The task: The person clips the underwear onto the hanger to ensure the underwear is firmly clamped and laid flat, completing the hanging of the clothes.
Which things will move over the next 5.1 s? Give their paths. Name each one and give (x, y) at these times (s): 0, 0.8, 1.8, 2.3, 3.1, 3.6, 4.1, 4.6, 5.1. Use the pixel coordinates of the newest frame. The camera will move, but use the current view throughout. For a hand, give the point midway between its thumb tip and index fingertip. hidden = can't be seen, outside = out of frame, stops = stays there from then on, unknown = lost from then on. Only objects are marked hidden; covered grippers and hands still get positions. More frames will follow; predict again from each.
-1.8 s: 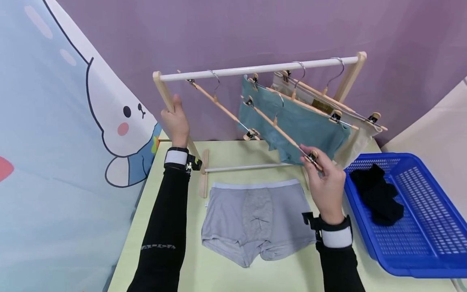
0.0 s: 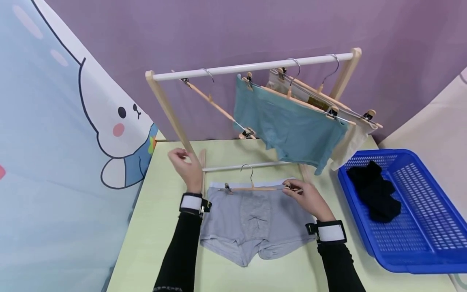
wooden clip hanger: (253, 189) (248, 183) (247, 182) (249, 177) (249, 176) (248, 177) (248, 177) (250, 178) (258, 179)
gray boxer briefs: (255, 220) (255, 220) (256, 219) (253, 213) stops
left hand: (187, 152) (288, 176) (279, 172) (280, 167) (279, 168) (279, 169) (279, 168) (271, 168) (227, 188)
right hand: (281, 188) (282, 176) (288, 180) (281, 190) (281, 185) (283, 182) (283, 176) (282, 179) (292, 180)

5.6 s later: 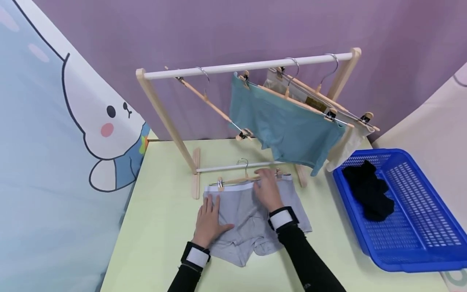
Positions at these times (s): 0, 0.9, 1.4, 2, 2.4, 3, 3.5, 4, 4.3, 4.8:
left hand: (224, 210) (209, 192) (211, 200) (213, 196) (213, 191) (211, 188) (214, 189) (210, 190) stops
right hand: (254, 177) (215, 184) (212, 187) (212, 179) (211, 177) (212, 181) (222, 175) (263, 168) (272, 177) (271, 181)

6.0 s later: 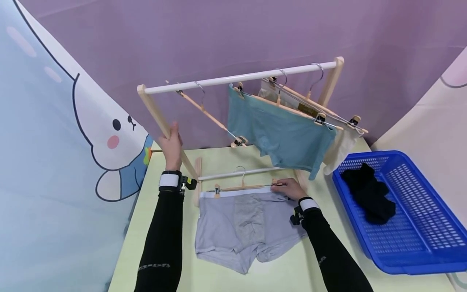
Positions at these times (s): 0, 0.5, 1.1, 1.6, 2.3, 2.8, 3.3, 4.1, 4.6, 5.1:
wooden clip hanger: (243, 187) (247, 189) (253, 185) (254, 180) (260, 156) (260, 142) (257, 117) (249, 112) (252, 107) (255, 108)
gray boxer briefs: (249, 226) (251, 226) (252, 222) (252, 217) (256, 181) (260, 165) (254, 144) (247, 141) (250, 142) (259, 142)
right hand: (270, 188) (272, 190) (277, 188) (276, 184) (288, 171) (289, 159) (286, 140) (275, 135) (276, 160) (283, 194)

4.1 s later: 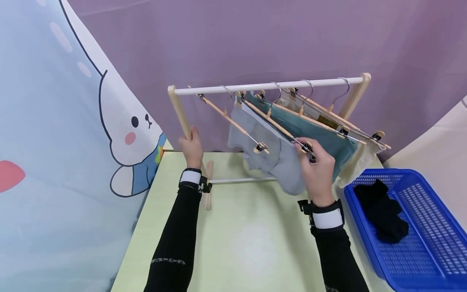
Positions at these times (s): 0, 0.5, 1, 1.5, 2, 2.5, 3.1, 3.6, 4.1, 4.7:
gray boxer briefs: (267, 148) (267, 149) (275, 150) stops
left hand: (193, 134) (193, 134) (193, 134) (195, 141) (223, 212) (272, 231) (317, 254) (340, 257) (369, 258) (382, 264)
right hand: (296, 144) (292, 169) (295, 204) (305, 214) (308, 231) (327, 222) (373, 207) (385, 194) (376, 209) (376, 208)

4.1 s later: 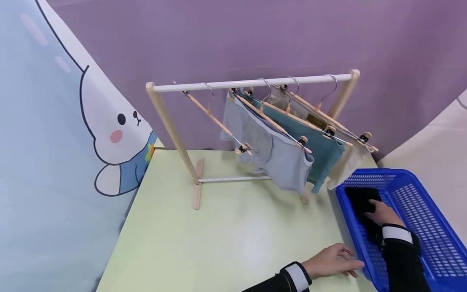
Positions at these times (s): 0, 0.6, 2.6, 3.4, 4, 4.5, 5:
black boxer briefs: (369, 213) (370, 214) (332, 220) (304, 230) (292, 228) (285, 230) (283, 237)
left hand: (357, 260) (369, 267) (358, 256) (323, 252) (294, 241) (265, 222) (263, 229)
right hand: (367, 209) (367, 208) (333, 198) (305, 220) (294, 227) (289, 229) (284, 232)

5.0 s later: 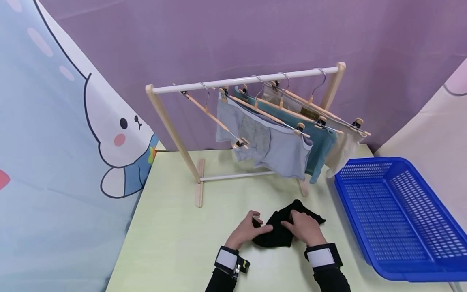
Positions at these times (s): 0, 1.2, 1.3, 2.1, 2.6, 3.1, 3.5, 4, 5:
black boxer briefs: (283, 226) (272, 230) (270, 226) (262, 226) (257, 216) (249, 205) (247, 193) (249, 235) (247, 239)
left hand: (264, 222) (248, 229) (246, 225) (227, 208) (212, 196) (204, 189) (196, 185) (205, 193) (214, 203)
right hand: (286, 224) (264, 227) (265, 223) (269, 222) (274, 217) (288, 191) (298, 183) (291, 188) (274, 217)

